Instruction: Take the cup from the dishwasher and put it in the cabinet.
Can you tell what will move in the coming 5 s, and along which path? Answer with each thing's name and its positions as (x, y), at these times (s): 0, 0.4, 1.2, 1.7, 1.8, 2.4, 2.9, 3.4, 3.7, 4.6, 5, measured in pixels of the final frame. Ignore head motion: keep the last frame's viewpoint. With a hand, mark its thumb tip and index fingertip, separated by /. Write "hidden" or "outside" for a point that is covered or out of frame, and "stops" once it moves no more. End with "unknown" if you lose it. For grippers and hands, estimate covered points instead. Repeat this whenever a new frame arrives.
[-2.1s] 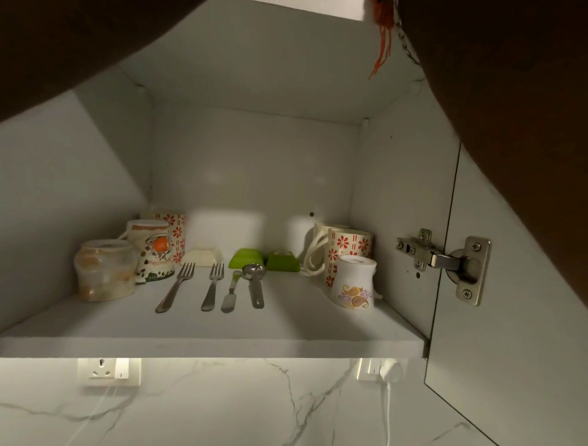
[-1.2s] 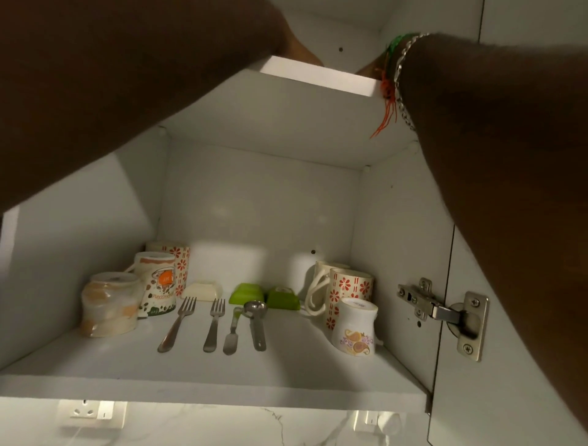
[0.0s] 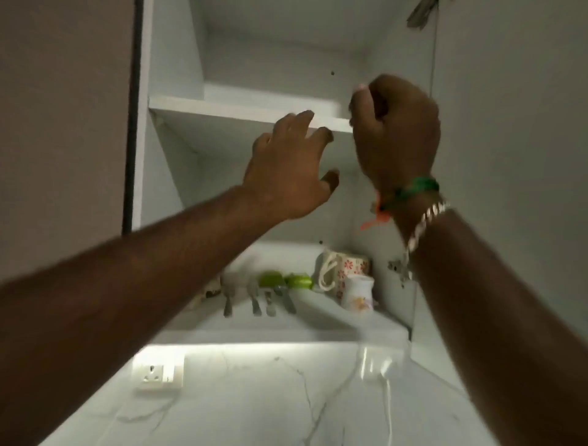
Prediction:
green plastic bowl: hidden outside outside outside outside hidden hidden hidden outside (266, 102) hidden
black cup: hidden outside outside outside outside outside hidden outside outside (228, 99) hidden
left hand: (337, 175)/(327, 139) outside unknown
right hand: (368, 70)/(364, 103) outside unknown

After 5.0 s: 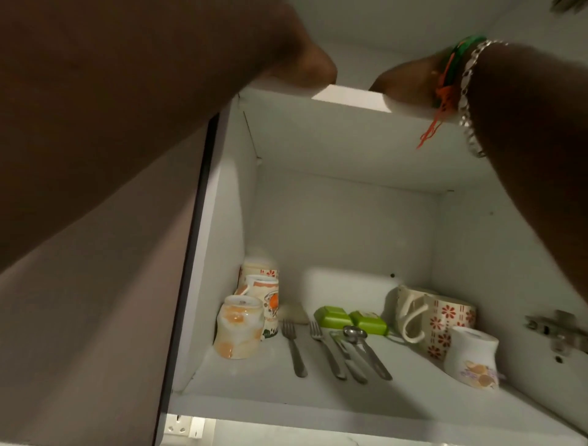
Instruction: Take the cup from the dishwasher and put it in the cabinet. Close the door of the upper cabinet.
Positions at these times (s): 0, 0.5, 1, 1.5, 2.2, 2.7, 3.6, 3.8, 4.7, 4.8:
brown cabinet door with drawing: hidden hidden hidden hidden hidden hidden hidden outside (450, 112) (454, 129)

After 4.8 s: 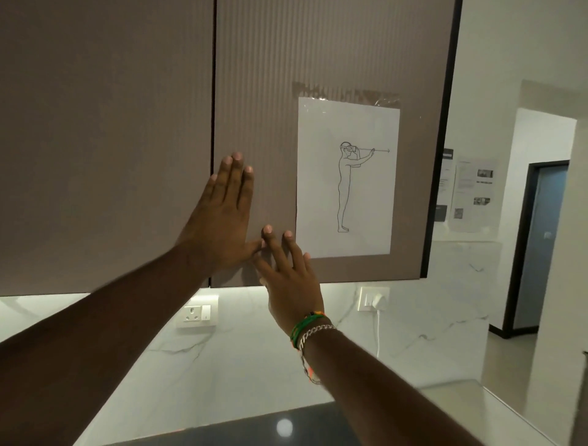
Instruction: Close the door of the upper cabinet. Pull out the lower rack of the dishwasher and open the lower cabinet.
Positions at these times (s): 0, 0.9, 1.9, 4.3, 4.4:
left hand: (271, 234)/(244, 166) outside unknown
right hand: (274, 283)/(257, 245) outside outside outside outside

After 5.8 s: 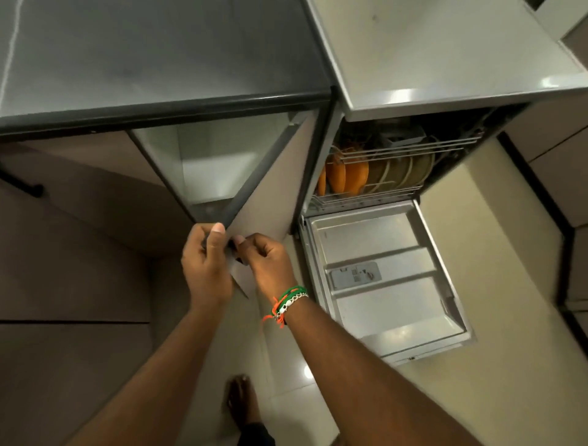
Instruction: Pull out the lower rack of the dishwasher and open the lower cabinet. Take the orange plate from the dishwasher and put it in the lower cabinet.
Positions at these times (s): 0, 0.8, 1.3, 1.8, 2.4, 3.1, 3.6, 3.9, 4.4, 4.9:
brown cabinet door with black handle: (268, 198) (300, 201) (293, 226) (274, 230) stops
wire dishwasher plate rack: (367, 187) (367, 187) (367, 187) (367, 187) (373, 185) (382, 202) (392, 237) (400, 256) (400, 258) (407, 259)
left hand: (222, 226)/(227, 246) (368, 257)/(341, 252) unknown
right hand: (237, 235)/(241, 257) (360, 249)/(350, 258) (383, 242)/(378, 253) (408, 224)/(404, 220) (385, 194)/(385, 181) (413, 240)/(405, 235) (433, 291)/(428, 291) (441, 319)/(440, 319) (444, 316)/(440, 314) (412, 289)/(414, 281)

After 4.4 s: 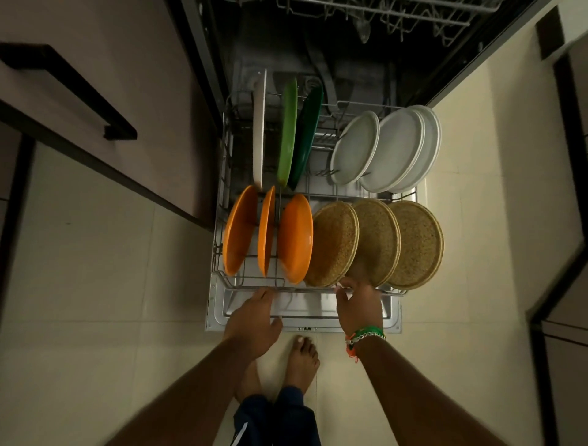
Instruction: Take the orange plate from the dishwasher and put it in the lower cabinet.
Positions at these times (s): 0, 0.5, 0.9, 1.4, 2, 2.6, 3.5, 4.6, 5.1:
orange plate: (239, 230) (239, 230) (239, 230) (239, 218) (228, 215) (203, 226) (218, 244) (87, 333) outside
orange plate: (266, 230) (266, 230) (266, 230) (264, 218) (246, 214) (240, 228) (229, 247) (104, 326) outside
orange plate: (295, 238) (295, 238) (295, 236) (291, 236) (291, 236) (291, 236) (288, 234) (60, 342) outside
left hand: (282, 316)/(278, 289) (264, 239)/(272, 238) (253, 240)/(255, 231) (235, 236)/(229, 235) (219, 229)/(224, 225) (216, 240)/(217, 234) (190, 242)/(196, 235) (12, 340)/(47, 319) outside
right hand: (341, 286)/(339, 283) (294, 234)/(306, 226) (307, 251)/(312, 249) (245, 235)/(267, 221) (225, 230)/(235, 230) (224, 228)/(206, 242) (296, 241)/(298, 243) (152, 345)/(201, 300) outside

